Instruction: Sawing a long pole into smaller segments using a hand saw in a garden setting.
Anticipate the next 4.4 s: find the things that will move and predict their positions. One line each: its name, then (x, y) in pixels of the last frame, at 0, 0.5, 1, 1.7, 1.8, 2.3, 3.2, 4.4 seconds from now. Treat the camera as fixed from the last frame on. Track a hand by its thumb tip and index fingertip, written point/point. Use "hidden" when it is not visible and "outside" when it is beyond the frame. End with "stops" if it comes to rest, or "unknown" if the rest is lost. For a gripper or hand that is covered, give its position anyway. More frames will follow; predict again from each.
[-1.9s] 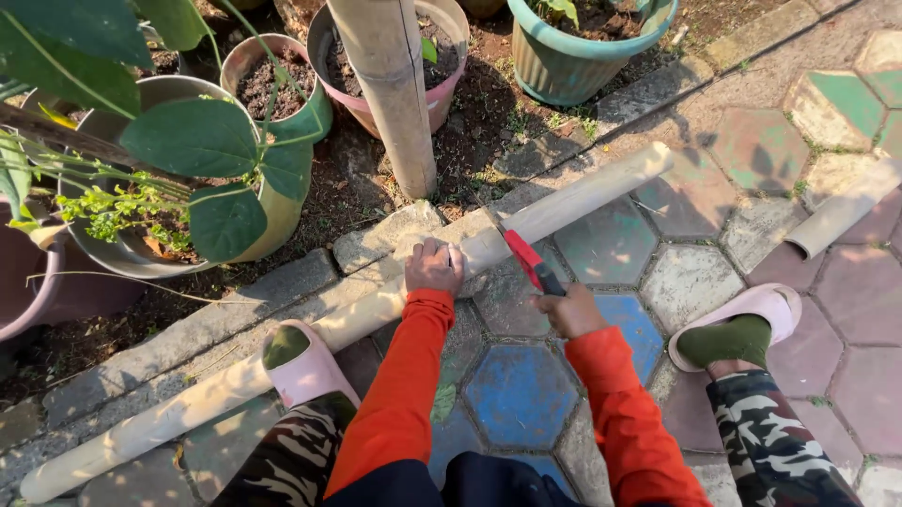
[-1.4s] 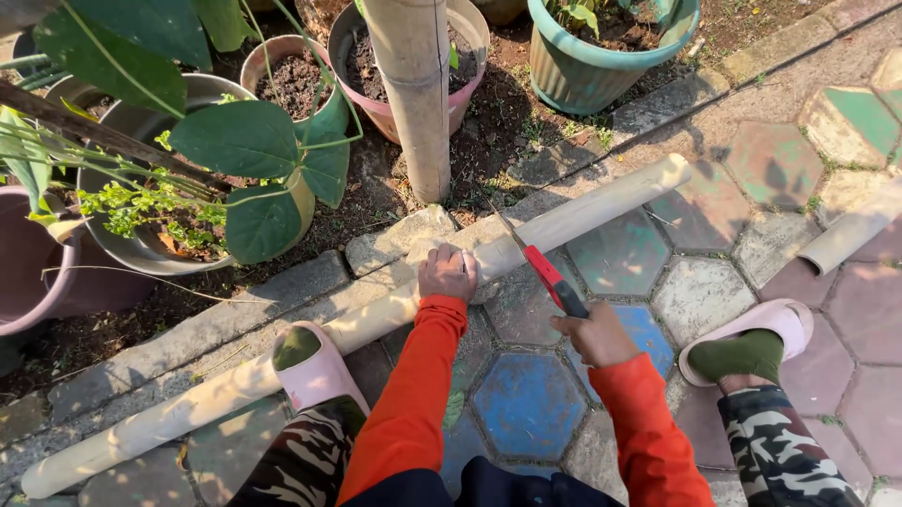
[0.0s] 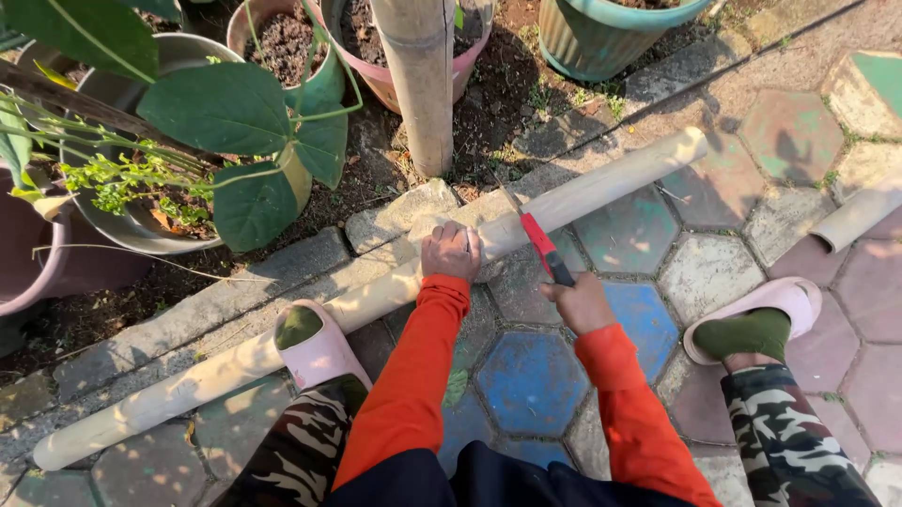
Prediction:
red-handled hand saw: (533, 230) (528, 214) (529, 220) (551, 253) (546, 238) (545, 233) (623, 300) (623, 300)
long bamboo pole: (381, 296) (379, 298) (377, 297) (374, 300) (373, 295) (375, 297) (398, 292) (403, 282)
left hand: (473, 233)/(466, 237) (475, 233)/(468, 238) (473, 232)/(465, 236) (475, 231)/(469, 236) (473, 230)/(467, 234) (476, 230)/(467, 230) (508, 246)/(488, 216) (509, 243)/(489, 212)
right hand: (545, 286)/(561, 302) (542, 267)/(554, 280) (545, 278)/(559, 291) (569, 316)/(584, 331) (567, 311)/(586, 328) (548, 300)/(567, 305) (691, 127)/(708, 140) outside/(752, 34)

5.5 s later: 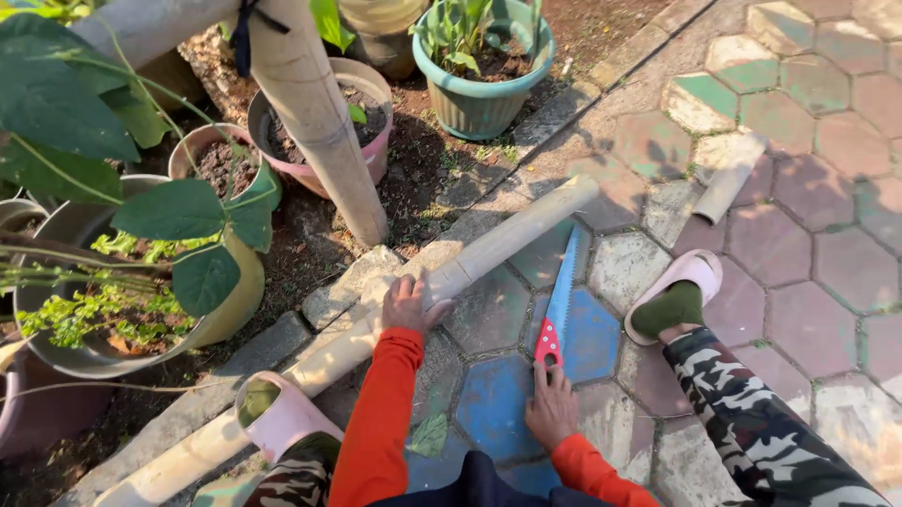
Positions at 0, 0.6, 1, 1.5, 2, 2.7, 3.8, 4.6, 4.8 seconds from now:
red-handled hand saw: (552, 321) (557, 317) (607, 324) (495, 317) (497, 306) (471, 280) (472, 263) (467, 259) (479, 271)
long bamboo pole: (345, 352) (345, 341) (332, 356) (317, 371) (318, 363) (310, 365) (315, 353) stops
left hand: (451, 305)/(422, 268) (423, 298)/(403, 272) (417, 292)/(379, 272) (386, 290)/(345, 284) (378, 290)/(340, 284) (377, 279)/(343, 281) (378, 273)/(349, 286) (385, 279)/(347, 283) (380, 274)/(344, 278)
right hand: (530, 397)/(540, 361) (554, 390)/(566, 343) (623, 418)/(633, 378) (526, 392)/(532, 361) (527, 370)/(539, 383) (491, 340)/(500, 345) (500, 322)/(512, 330) (485, 305)/(497, 311) (499, 325)/(509, 332)

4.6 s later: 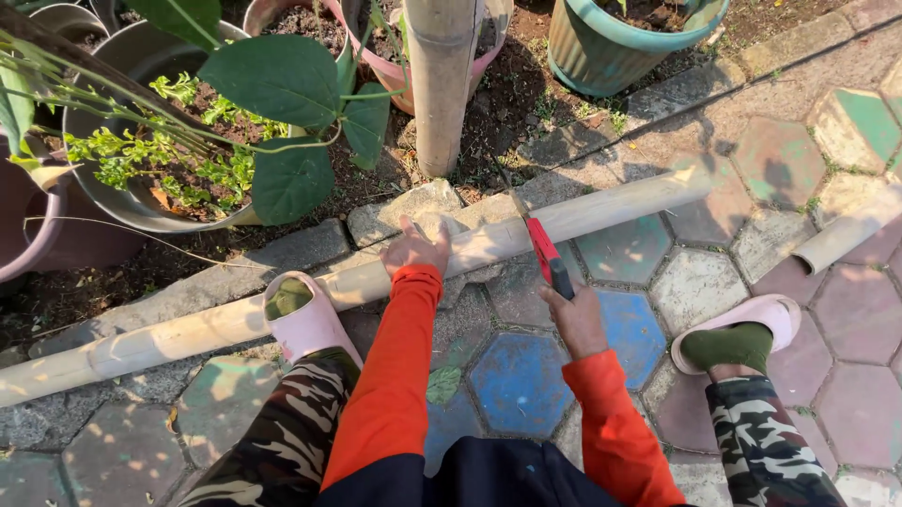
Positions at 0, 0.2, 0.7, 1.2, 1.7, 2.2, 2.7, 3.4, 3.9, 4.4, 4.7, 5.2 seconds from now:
red-handled hand saw: (536, 232) (544, 250) (531, 231) (526, 228) (539, 248) (541, 254) (529, 234) (542, 257) (531, 235) (533, 242) (534, 245) (531, 231)
right hand: (542, 290)/(550, 299) (550, 316)/(557, 325) (537, 293)/(545, 299) (532, 279)/(542, 291) (549, 315)/(557, 320) (547, 319)/(553, 322) (537, 300)/(546, 308) (552, 328)/(560, 325) (540, 297)/(548, 303) (550, 310)/(557, 317) (546, 310)/(552, 313) (547, 302)/(553, 306)

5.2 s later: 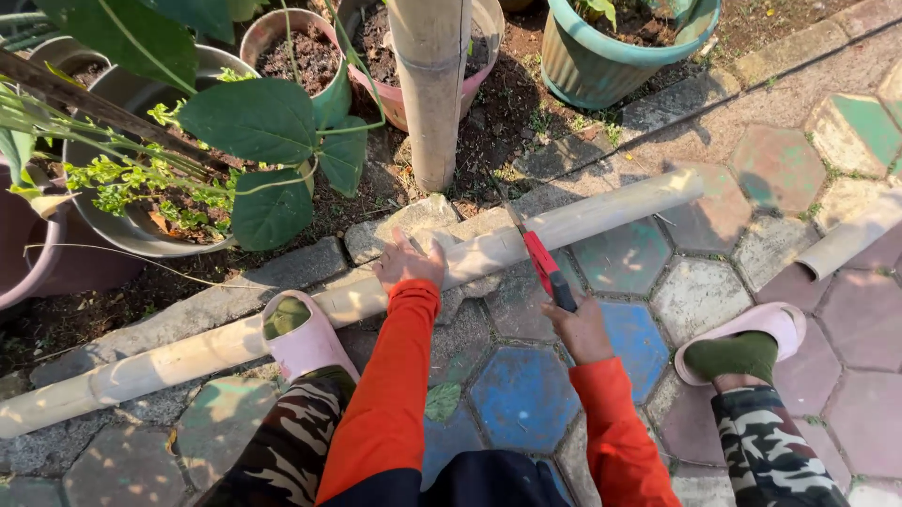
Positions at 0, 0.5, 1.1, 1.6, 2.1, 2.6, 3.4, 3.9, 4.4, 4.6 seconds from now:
red-handled hand saw: (531, 242) (547, 267) (530, 233) (541, 258) (548, 261) (547, 262) (538, 254) (552, 267) (537, 247) (545, 261)
right hand: (549, 313)/(555, 317) (554, 327)/(559, 324) (542, 291)/(552, 296) (558, 332)/(572, 339) (559, 315)/(568, 321) (561, 339)/(567, 344) (551, 329)/(560, 317) (569, 350)/(576, 356) (543, 308)/(550, 310) (557, 332)/(565, 326)

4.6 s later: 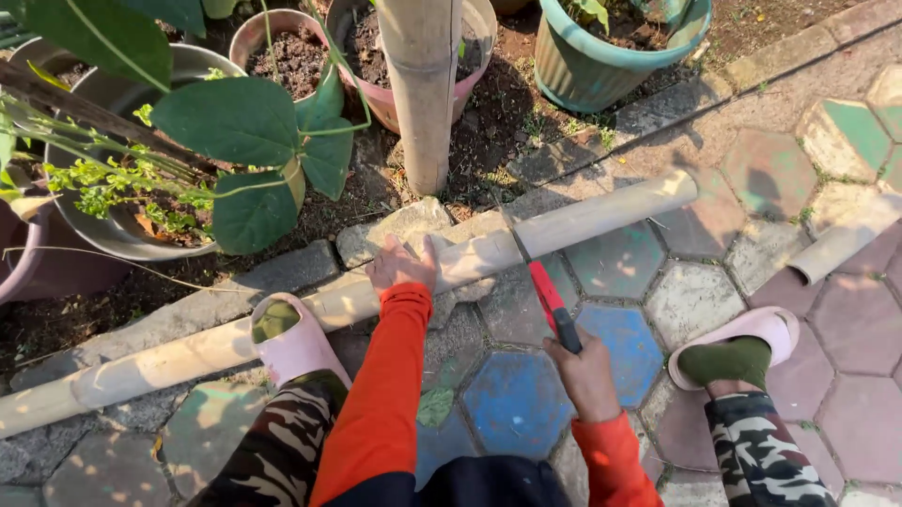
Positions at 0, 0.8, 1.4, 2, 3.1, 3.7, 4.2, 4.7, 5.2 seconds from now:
red-handled hand saw: (536, 269) (533, 269) (524, 248) (535, 266) (526, 260) (522, 255) (514, 235) (523, 245) (532, 271)
right hand: (548, 340)/(556, 334) (545, 342)/(550, 337) (535, 313)/(540, 310) (551, 348)/(558, 346) (535, 331)/(541, 337) (536, 321)/(550, 328) (523, 303)/(532, 304) (534, 317)/(542, 323) (541, 342)/(549, 347)

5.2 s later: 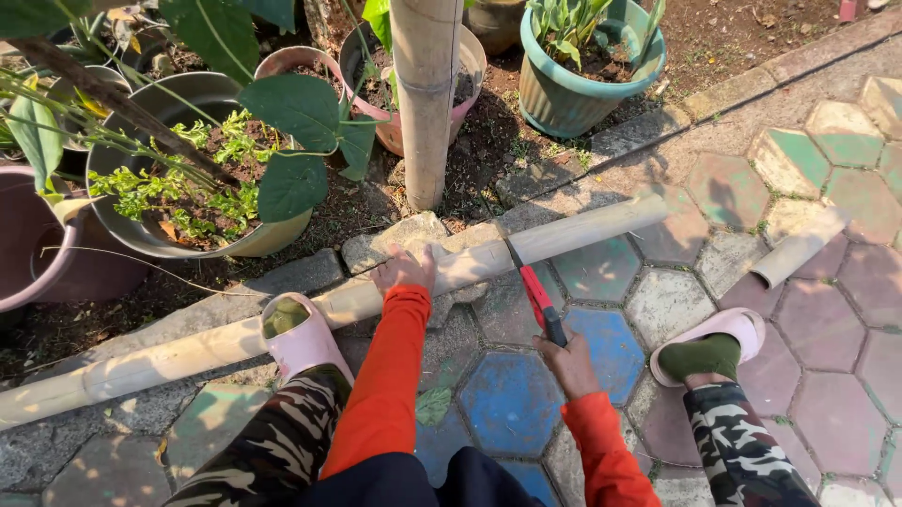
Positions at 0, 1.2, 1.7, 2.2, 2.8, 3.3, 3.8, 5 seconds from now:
red-handled hand saw: (527, 275) (533, 297) (539, 300) (529, 306) (532, 301) (545, 309) (537, 294) (534, 273)
long bamboo pole: (344, 304) (361, 312) (363, 312) (366, 316) (366, 314) (369, 313) (368, 311) (371, 299)
left hand: (430, 250)/(392, 251) (475, 251)/(466, 271) (481, 257)/(464, 270) (483, 258)/(466, 272) (475, 251)/(464, 269) (478, 257)/(467, 272) (475, 253)/(462, 268) (483, 251)/(470, 251)
right hand: (537, 339)/(544, 344) (540, 350)/(547, 361) (548, 365)/(556, 375) (532, 362)/(544, 369) (537, 364)/(545, 372) (546, 370)/(555, 384) (539, 354)/(542, 362) (539, 326)/(546, 331)

